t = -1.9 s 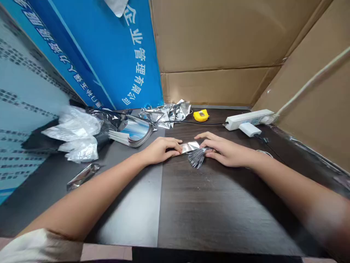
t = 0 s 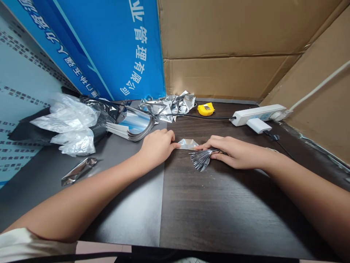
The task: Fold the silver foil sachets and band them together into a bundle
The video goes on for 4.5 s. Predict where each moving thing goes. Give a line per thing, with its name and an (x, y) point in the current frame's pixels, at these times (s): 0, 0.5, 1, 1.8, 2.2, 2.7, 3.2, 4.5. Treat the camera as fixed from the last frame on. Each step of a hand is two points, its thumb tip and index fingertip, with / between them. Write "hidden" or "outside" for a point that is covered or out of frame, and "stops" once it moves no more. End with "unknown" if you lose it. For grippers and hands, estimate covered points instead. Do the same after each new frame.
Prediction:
fanned stack of folded foil sachets: (201, 159) (195, 158) (193, 154) (190, 152) (189, 153) (189, 151) (194, 148) (196, 149)
silver foil sachet: (167, 118) (167, 118) (167, 118) (167, 118) (167, 118) (167, 118) (168, 119) (186, 138)
left hand: (178, 144)/(171, 142) (173, 142)/(168, 144) (181, 144)/(181, 146) (184, 146)/(186, 148) (182, 144)/(187, 148) (180, 139)/(181, 132) (181, 138)/(179, 129) (178, 138)/(177, 139)
right hand: (210, 155)/(198, 152) (204, 155)/(195, 155) (203, 151)/(198, 151) (198, 150)/(187, 141) (198, 150)/(184, 139) (199, 148)/(190, 147) (204, 145)/(195, 144) (204, 147)/(195, 145)

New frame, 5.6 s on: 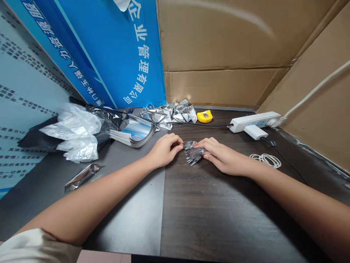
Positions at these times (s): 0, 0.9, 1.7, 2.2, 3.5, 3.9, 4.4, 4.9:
fanned stack of folded foil sachets: (194, 156) (189, 154) (189, 157) (193, 155) (199, 159) (199, 159) (198, 162) (197, 161)
silver foil sachet: (166, 126) (166, 126) (166, 126) (165, 126) (187, 145) (188, 145) (187, 145) (185, 145)
left hand: (181, 146)/(181, 147) (183, 148)/(188, 148) (184, 149)/(188, 150) (178, 141)/(176, 135) (178, 147)/(181, 149) (179, 146)/(179, 146) (178, 145)/(177, 142) (176, 144)/(172, 145)
right hand: (203, 154)/(191, 150) (198, 154)/(187, 144) (197, 153)/(190, 152) (203, 152)/(196, 151) (208, 155)/(197, 152) (208, 155)/(197, 152) (208, 158)/(196, 156) (206, 157)/(194, 153)

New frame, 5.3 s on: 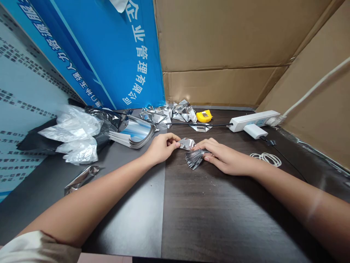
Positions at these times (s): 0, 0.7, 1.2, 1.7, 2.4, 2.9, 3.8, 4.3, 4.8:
fanned stack of folded foil sachets: (195, 159) (192, 155) (191, 155) (190, 157) (191, 157) (196, 158) (201, 155) stops
silver foil sachet: hidden hidden hidden (161, 127) (161, 126) (184, 135) (187, 143) stops
left hand: (180, 145)/(180, 142) (184, 150)/(186, 150) (184, 150)/(188, 148) (180, 144)/(182, 142) (176, 141)/(173, 132) (182, 150)/(180, 149) (181, 151)/(180, 146) (177, 148)/(179, 145) (176, 147)/(174, 147)
right hand: (204, 156)/(193, 152) (202, 153)/(194, 151) (199, 153)/(188, 142) (199, 153)/(185, 142) (200, 154)/(185, 145) (205, 154)/(192, 151) (209, 153)/(198, 149) (209, 154)/(197, 148) (208, 154)/(195, 147)

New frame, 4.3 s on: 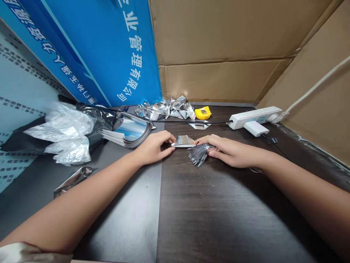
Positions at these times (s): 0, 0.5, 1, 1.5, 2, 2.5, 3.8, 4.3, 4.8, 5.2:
fanned stack of folded foil sachets: (199, 154) (198, 155) (199, 155) (199, 157) (198, 156) (197, 156) (192, 157) (189, 155) (188, 157) (201, 150)
left hand: (174, 147)/(176, 143) (173, 146)/(171, 146) (175, 147)/(175, 148) (175, 143)/(173, 144) (174, 142)/(173, 143) (175, 142)/(173, 141) (178, 146)/(179, 146) (182, 149)/(185, 147) (182, 148)/(186, 149) (189, 141)/(197, 137)
right hand: (207, 153)/(195, 146) (206, 153)/(193, 145) (206, 153)/(196, 151) (207, 155)/(195, 153) (206, 155)/(193, 150) (205, 155)/(194, 150) (202, 155)/(189, 150) (197, 154)/(186, 140) (196, 153)/(187, 151) (209, 147)/(202, 146)

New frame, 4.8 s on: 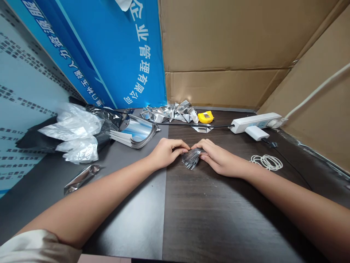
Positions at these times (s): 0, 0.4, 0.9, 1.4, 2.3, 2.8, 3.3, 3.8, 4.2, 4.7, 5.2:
fanned stack of folded foil sachets: (191, 159) (204, 152) (209, 155) (200, 167) (202, 165) (201, 165) (195, 165) (194, 164) (194, 161) stops
silver foil sachet: (203, 129) (203, 129) (196, 140) (190, 146) (190, 153) (188, 151) (186, 152) (193, 150) hidden hidden hidden
left hand: (186, 150)/(189, 151) (192, 143)/(200, 140) (190, 147)/(195, 144) (188, 148)/(190, 148) (184, 151)/(189, 159) (182, 154)/(176, 148) (179, 153)/(176, 150) (188, 153)/(188, 153) (190, 153)/(192, 152) (190, 152)/(192, 154) (186, 146)/(189, 145)
right hand: (200, 155)/(190, 152) (212, 149)/(205, 148) (218, 152)/(209, 149) (211, 163)/(200, 161) (211, 161)/(200, 159) (211, 161)/(197, 157) (204, 162)/(193, 158) (203, 160)/(196, 158) (203, 160)/(192, 149) (202, 159)/(189, 150) (202, 159)/(191, 155)

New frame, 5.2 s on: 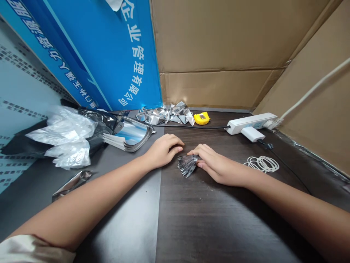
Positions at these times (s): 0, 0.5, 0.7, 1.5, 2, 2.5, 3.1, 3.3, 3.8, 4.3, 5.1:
fanned stack of folded foil sachets: (187, 165) (191, 165) (191, 165) (194, 166) (199, 161) (199, 163) (198, 163) (198, 165) (198, 166) (190, 165) (188, 163)
silver foil sachet: hidden hidden hidden (185, 134) (187, 145) (184, 149) (185, 149) (184, 149) (182, 148) (184, 148) (185, 153)
left hand: (181, 148)/(185, 148) (191, 143)/(193, 132) (194, 143)/(194, 131) (180, 150)/(180, 142) (174, 151)/(178, 152) (175, 150)/(175, 152) (175, 150)/(173, 148) (176, 150)/(172, 149) (173, 148)/(168, 149) (174, 148)/(174, 148) (180, 154)/(183, 155)
right hand: (197, 162)/(187, 158) (200, 161)/(191, 161) (201, 160)/(192, 160) (204, 162)/(194, 160) (208, 158)/(197, 155) (208, 162)/(194, 153) (207, 162)/(194, 153) (207, 163)/(195, 158) (207, 164)/(193, 156) (200, 162)/(189, 158) (197, 160)/(187, 154)

